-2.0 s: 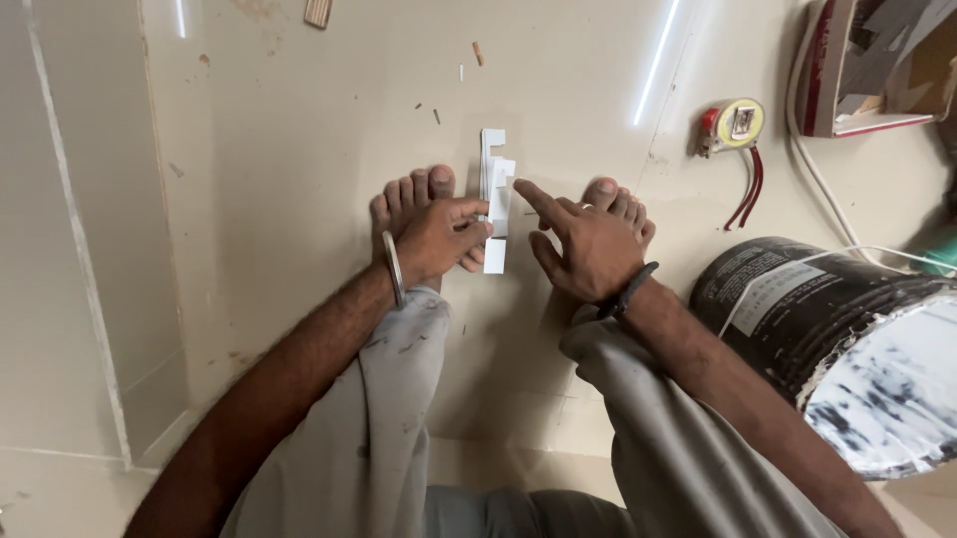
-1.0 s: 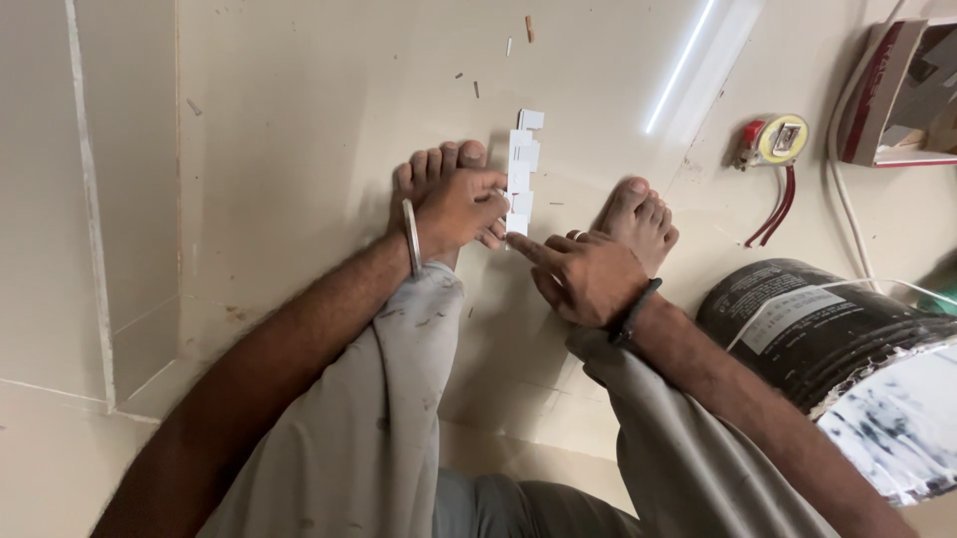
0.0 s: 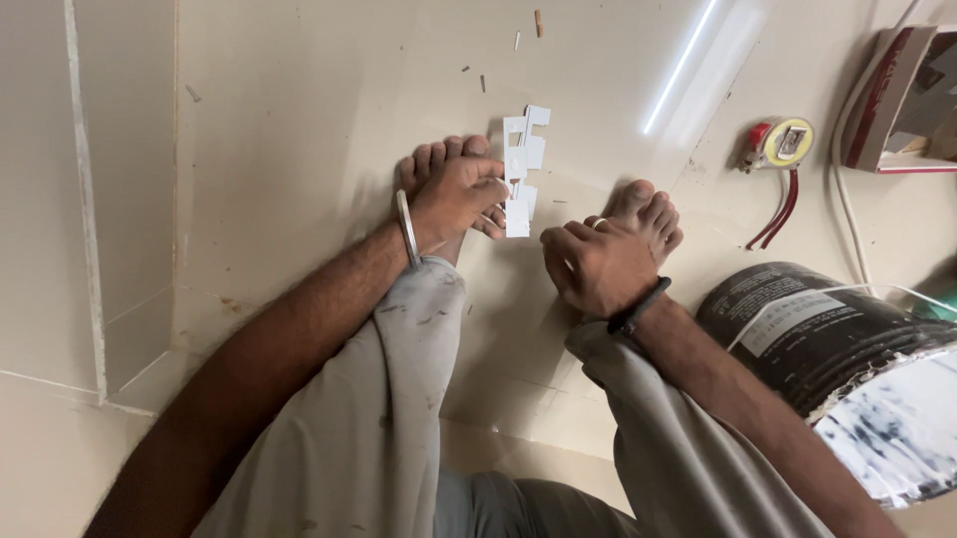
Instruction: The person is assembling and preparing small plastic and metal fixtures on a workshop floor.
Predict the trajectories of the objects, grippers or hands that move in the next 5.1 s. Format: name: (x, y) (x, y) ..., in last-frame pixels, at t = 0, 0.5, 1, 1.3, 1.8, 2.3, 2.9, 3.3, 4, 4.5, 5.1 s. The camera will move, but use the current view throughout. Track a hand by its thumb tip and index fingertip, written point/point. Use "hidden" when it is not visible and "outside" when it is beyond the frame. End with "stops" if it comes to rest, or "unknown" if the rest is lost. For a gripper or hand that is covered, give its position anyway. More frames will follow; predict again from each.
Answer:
stack of white notched strips: (514, 175) (509, 171) (516, 175) (523, 189) (527, 189) (527, 186) (525, 189) (524, 186) (531, 201) (530, 210) (528, 219)
white notched strip: (532, 155) (532, 160) (549, 176) (524, 187) (526, 189) (526, 186) (524, 188) (524, 186) hidden hidden hidden
left hand: (505, 191)/(513, 188) (499, 191)/(508, 183) (504, 198)/(506, 174) (507, 208)/(503, 181) (517, 210)/(509, 192) (520, 208)/(510, 195) (517, 202)/(508, 204) (519, 202)/(513, 211) (519, 218)/(508, 209) (518, 226)/(508, 207) (516, 228)/(506, 217)
right hand: (555, 253)/(547, 240) (538, 223)/(533, 177) (548, 249)/(562, 206) (529, 255)/(533, 216) (526, 257)/(532, 216) (528, 254)/(534, 212) (531, 255)/(530, 219) (531, 254)/(529, 222) (555, 230)/(561, 167) (558, 234)/(562, 168) (566, 228)/(583, 174)

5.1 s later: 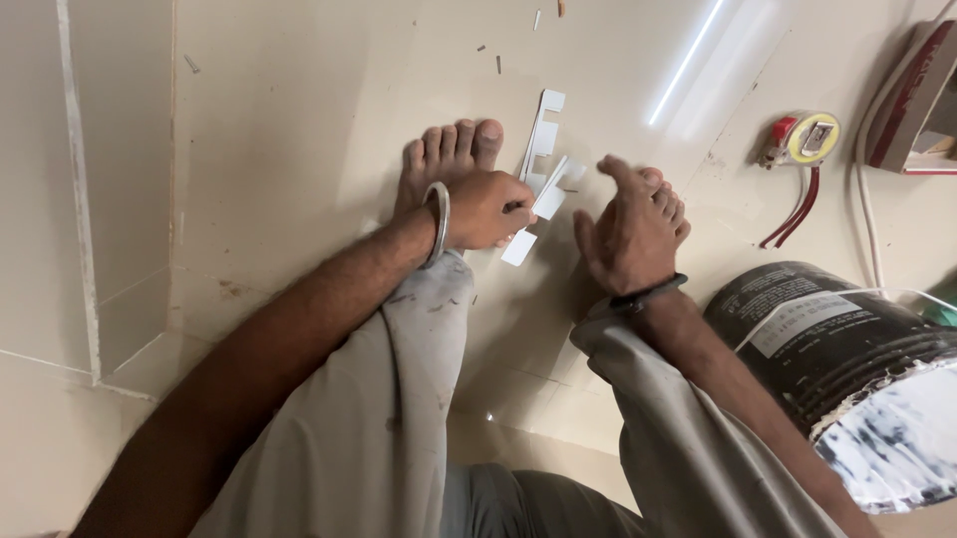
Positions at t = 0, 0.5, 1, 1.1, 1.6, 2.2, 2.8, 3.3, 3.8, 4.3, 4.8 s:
stack of white notched strips: (541, 211) (541, 231) (542, 231) (541, 232) (544, 189) (553, 184) (554, 181) (560, 178) (556, 182) (549, 184) (550, 187)
left hand: (529, 219)/(519, 208) (518, 228)/(487, 136) (515, 236)/(506, 212) (517, 237)/(506, 210) (531, 206)/(522, 195) (542, 203)/(525, 202) (545, 199)/(530, 201) (551, 195)/(533, 204) (548, 201)/(530, 205) (539, 204)/(517, 207) (532, 207)/(522, 202)
right hand: (580, 221)/(601, 166) (581, 218)/(584, 173) (581, 219)/(596, 169) (580, 219)/(595, 170) (648, 180)/(639, 185) (760, 280)/(776, 262) (659, 192)/(675, 178) (661, 185)/(674, 177) (657, 199)/(674, 177) (592, 238)/(560, 166) (592, 239)/(574, 177)

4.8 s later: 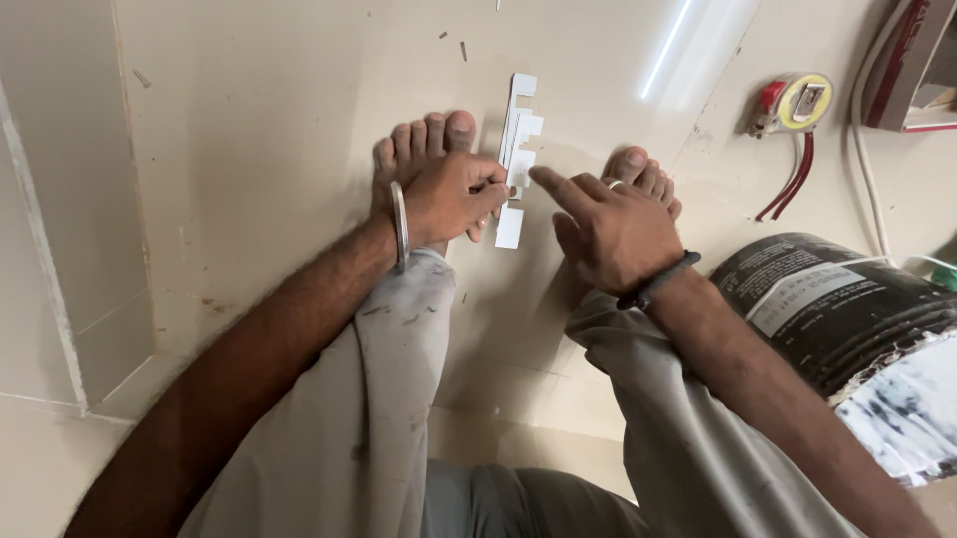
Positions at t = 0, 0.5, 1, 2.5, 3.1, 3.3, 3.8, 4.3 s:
stack of white notched strips: (517, 178) (521, 188) (518, 185) (507, 167) (496, 152) (492, 146) (494, 151) (509, 167)
white notched strip: (514, 124) (514, 124) (514, 124) (514, 124) (514, 124) (512, 129) (544, 137) (513, 166)
left hand: (501, 199)/(492, 195) (505, 207)/(493, 197) (504, 202)/(492, 195) (500, 186)/(481, 193) (494, 174)/(485, 179) (487, 166)/(492, 172) (492, 170)/(491, 179) (498, 187)/(493, 194)
right hand: (563, 226)/(538, 166) (575, 216)/(550, 138) (563, 232)/(542, 161) (550, 262)/(511, 217) (545, 217)/(543, 171) (525, 203)/(521, 154) (532, 206)/(543, 161) (514, 244)/(522, 201)

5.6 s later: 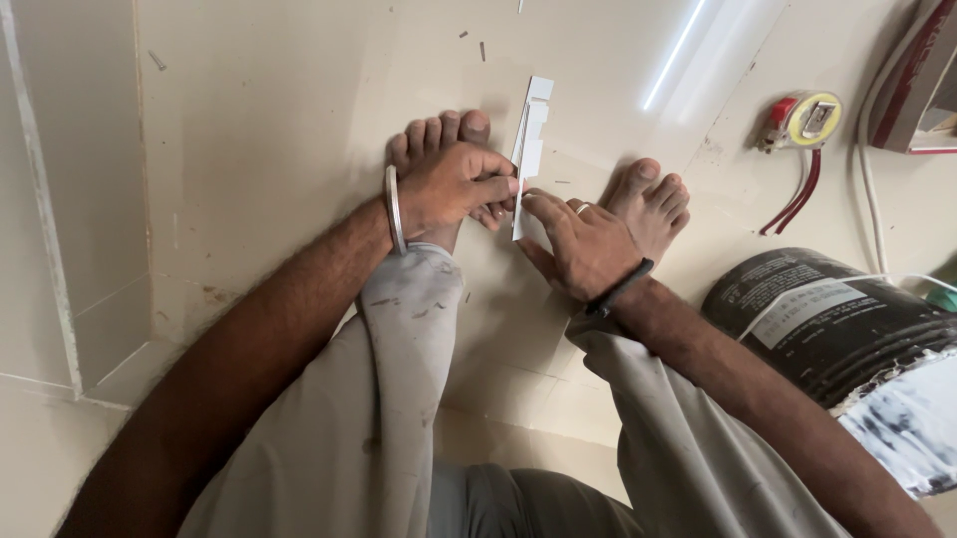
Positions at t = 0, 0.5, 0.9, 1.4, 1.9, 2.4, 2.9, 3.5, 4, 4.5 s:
stack of white notched strips: (526, 169) (527, 169) (530, 190) (534, 203) (530, 212) (530, 213) (530, 214) (529, 217) (527, 195) (515, 168)
left hand: (517, 184)/(513, 200) (518, 185)/(513, 198) (521, 211)/(512, 199) (518, 224)/(508, 203) (519, 230)/(508, 219) (515, 233)/(501, 227) (511, 235)/(496, 228) (514, 230)/(498, 225) (518, 200)/(519, 217) (501, 162)/(511, 176)
right hand: (530, 248)/(533, 198) (524, 247)/(536, 194) (576, 185)/(636, 130) (558, 190)/(616, 123) (563, 182)/(613, 125) (562, 180)/(610, 123) (566, 177)/(609, 129) (571, 173)/(606, 136) (586, 179)/(620, 130) (562, 206)/(582, 152)

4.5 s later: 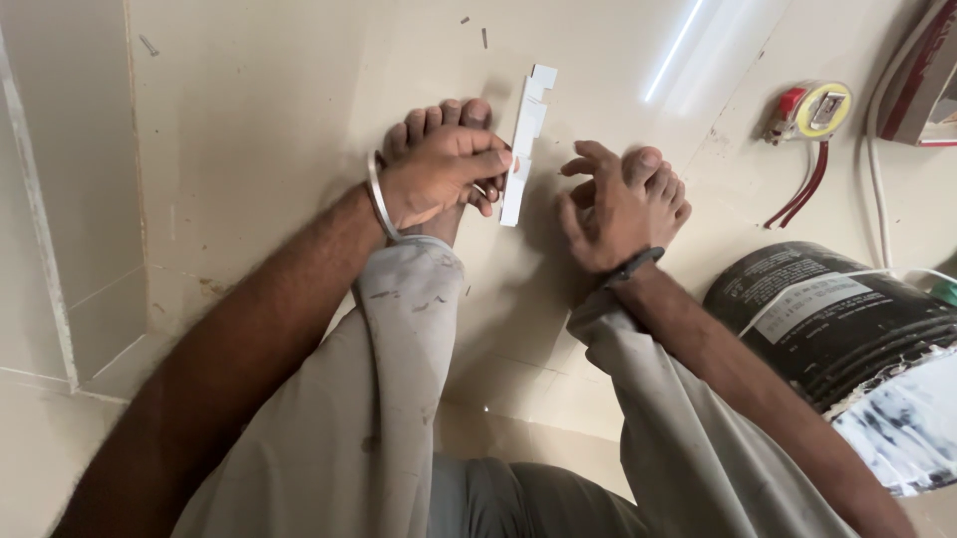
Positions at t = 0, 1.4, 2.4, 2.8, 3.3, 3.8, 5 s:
stack of white notched strips: (520, 161) (524, 156) (531, 177) (535, 178) (531, 191) (509, 134) (528, 156)
left hand: (506, 155)/(516, 170) (514, 169)/(521, 174) (520, 219)/(514, 191) (521, 222)/(518, 191) (518, 220)/(512, 200) (506, 158)/(509, 169) (520, 181)/(525, 186)
right hand: (567, 201)/(589, 146) (516, 231)/(550, 150) (553, 146)/(606, 95) (553, 154)/(601, 95) (544, 169)/(605, 93) (568, 174)/(579, 123) (802, 387)/(804, 373)

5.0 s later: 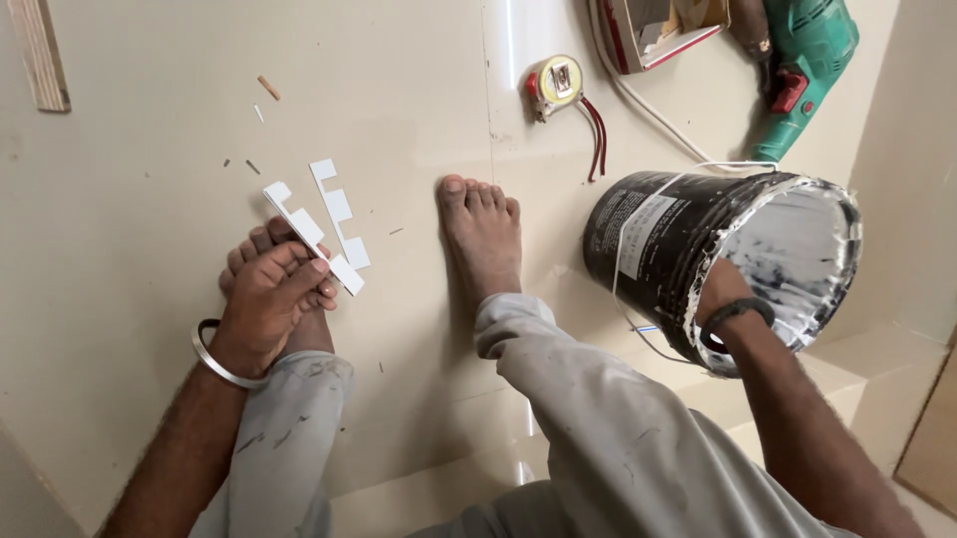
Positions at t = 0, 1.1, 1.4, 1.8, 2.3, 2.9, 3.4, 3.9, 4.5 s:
stack of white notched strips: (313, 238) (315, 236) (384, 304) (380, 322) (380, 322) (373, 317) (370, 312) (349, 284) (392, 319)
left hand: (318, 262)/(330, 262) (314, 259)/(325, 261) (374, 328)/(388, 327) (369, 355)/(392, 353) (369, 354)/(391, 357) (364, 346)/(387, 350) (359, 338)/(384, 342) (343, 307)/(373, 304) (389, 350)/(400, 350)
right hand: (682, 279)/(679, 266) (791, 265)/(786, 262) (546, 282)/(522, 236) (439, 304)/(380, 242) (448, 289)/(405, 250) (453, 319)/(395, 300) (437, 340)/(365, 280) (431, 349)/(365, 317) (413, 299)/(398, 222)

